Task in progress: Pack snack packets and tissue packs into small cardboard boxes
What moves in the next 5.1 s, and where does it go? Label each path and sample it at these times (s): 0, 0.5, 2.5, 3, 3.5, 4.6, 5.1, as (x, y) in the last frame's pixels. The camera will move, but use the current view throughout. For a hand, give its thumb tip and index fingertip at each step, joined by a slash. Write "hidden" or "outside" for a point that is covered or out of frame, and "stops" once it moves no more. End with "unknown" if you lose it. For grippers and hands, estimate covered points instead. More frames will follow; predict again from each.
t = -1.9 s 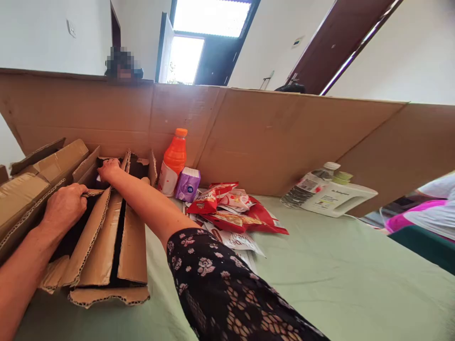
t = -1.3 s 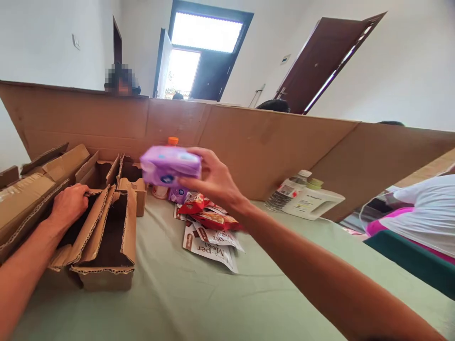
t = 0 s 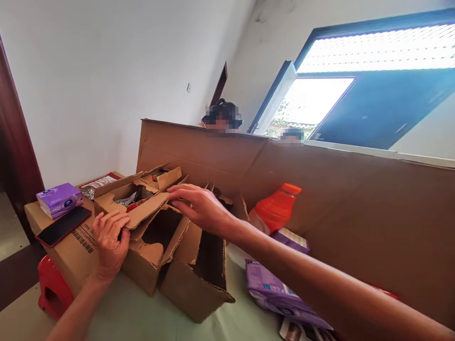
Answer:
red and white nut packet: hidden hidden (361, 219) outside outside stops
multicoloured snack bag: hidden hidden hidden hidden hidden (156, 176) (166, 161)
long open cardboard box: (128, 208) (129, 211) (118, 194) stops

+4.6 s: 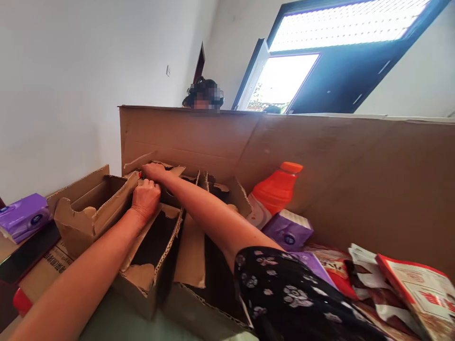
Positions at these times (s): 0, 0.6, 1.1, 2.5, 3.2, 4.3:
multicoloured snack bag: (141, 174) (150, 155) (204, 105) outside stops
small cardboard box with taped flaps: (206, 284) (206, 284) (206, 284) (206, 284) (224, 263) outside
small open cardboard box: (153, 178) (145, 172) (157, 158) (192, 167) stops
left hand: (160, 197)/(157, 188) (153, 195)/(149, 187) (150, 179)/(145, 171) (192, 283)/(180, 248) (256, 282)/(228, 241) unknown
right hand: (140, 175)/(142, 169) (163, 144)/(158, 143) (232, 99)/(224, 101) outside unknown

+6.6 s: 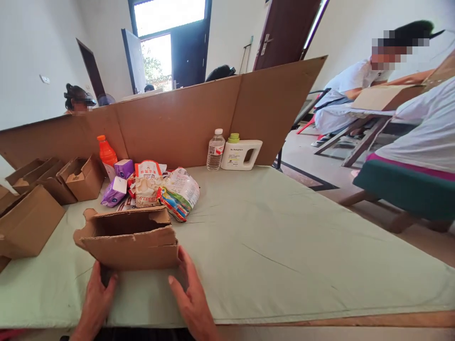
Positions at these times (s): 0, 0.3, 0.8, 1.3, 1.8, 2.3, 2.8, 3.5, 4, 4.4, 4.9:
multicoloured snack bag: (178, 193) (178, 193) (178, 193) (178, 193) (178, 193) (195, 199) (175, 214) (137, 243) (137, 240) (138, 239) (145, 242)
small cardboard box with taped flaps: (132, 241) (130, 242) (125, 252) (143, 243) (139, 240) (140, 242) (143, 236) (142, 239) (144, 237) (141, 237) (149, 239)
left hand: (113, 272)/(105, 259) (84, 272)/(74, 247) (96, 250)/(103, 246) (110, 251)/(109, 231) (112, 245)/(116, 219) (111, 246)/(115, 218) (111, 247)/(114, 218) (113, 249)/(115, 217) (115, 243)/(120, 225) (106, 232)/(113, 231) (123, 237)/(127, 242)
right hand: (175, 277)/(181, 250) (181, 259)/(178, 235) (147, 245)/(139, 246) (170, 225)/(166, 221) (186, 192)/(180, 187) (194, 188)/(191, 190) unknown

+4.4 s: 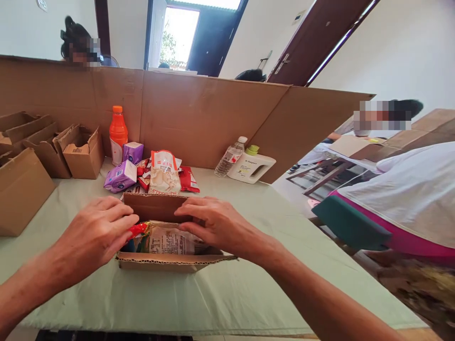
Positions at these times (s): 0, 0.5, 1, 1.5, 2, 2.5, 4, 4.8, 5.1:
left hand: (130, 228)/(137, 226) (137, 231)/(140, 237) (136, 223)/(138, 225) (135, 225)/(137, 229) (141, 215)/(140, 220) (130, 215)/(137, 210) (129, 229)/(130, 196) (129, 248)/(139, 230) (129, 245)/(139, 226)
right hand: (179, 223)/(171, 218) (181, 231)/(180, 241) (189, 236)/(184, 245) (206, 214)/(197, 217) (209, 213)/(203, 212) (203, 224)/(193, 223) (203, 237)/(212, 195) (198, 256)/(180, 232) (193, 259)/(174, 224)

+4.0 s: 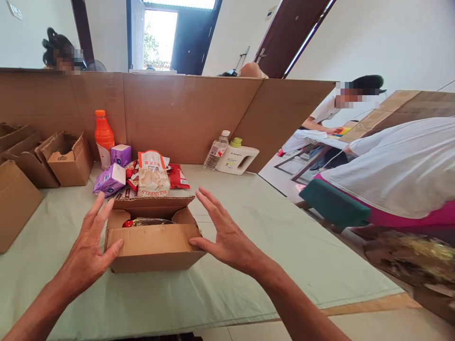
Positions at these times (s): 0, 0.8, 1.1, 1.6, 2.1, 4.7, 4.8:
small cardboard box with taped flaps: (151, 237) (149, 236) (149, 235) (152, 235) (223, 246) (267, 182) (267, 182)
small cardboard box with notched flaps: (69, 159) (69, 159) (69, 159) (69, 159) hidden (33, 208) (23, 226)
left hand: (117, 235)/(114, 201) (119, 254)/(128, 234) (118, 251)/(127, 230) (114, 251)/(126, 230) (174, 243)/(200, 230) (24, 212)/(26, 206) (11, 243)/(16, 232)
right hand: (191, 234)/(194, 193) (188, 254)/(169, 232) (183, 258)/(163, 224) (182, 254)/(159, 222) (253, 289)/(229, 244) (203, 248)/(198, 237) (202, 247)/(198, 237)

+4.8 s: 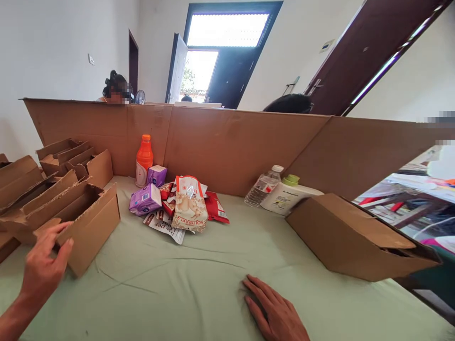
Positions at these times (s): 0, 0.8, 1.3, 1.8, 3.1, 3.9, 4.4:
red and white nut packet: (190, 204) (190, 204) (190, 204) (190, 204) (190, 204) (194, 206) (315, 163)
small cardboard box with notched flaps: (82, 225) (173, 284) (172, 286) (177, 287) (183, 288) (184, 283) (182, 288)
left hand: (71, 238)/(74, 229) (107, 308)/(132, 308) (127, 333)/(147, 332) (102, 305)/(125, 307) (118, 324)/(150, 257) (127, 322)/(149, 259) (138, 326)/(148, 253)
right hand: (248, 298)/(241, 283) (246, 301)/(222, 288) outside/(188, 308) (257, 307)/(228, 291) (222, 223)/(219, 221) (198, 208)/(201, 213) (283, 201)/(274, 198)

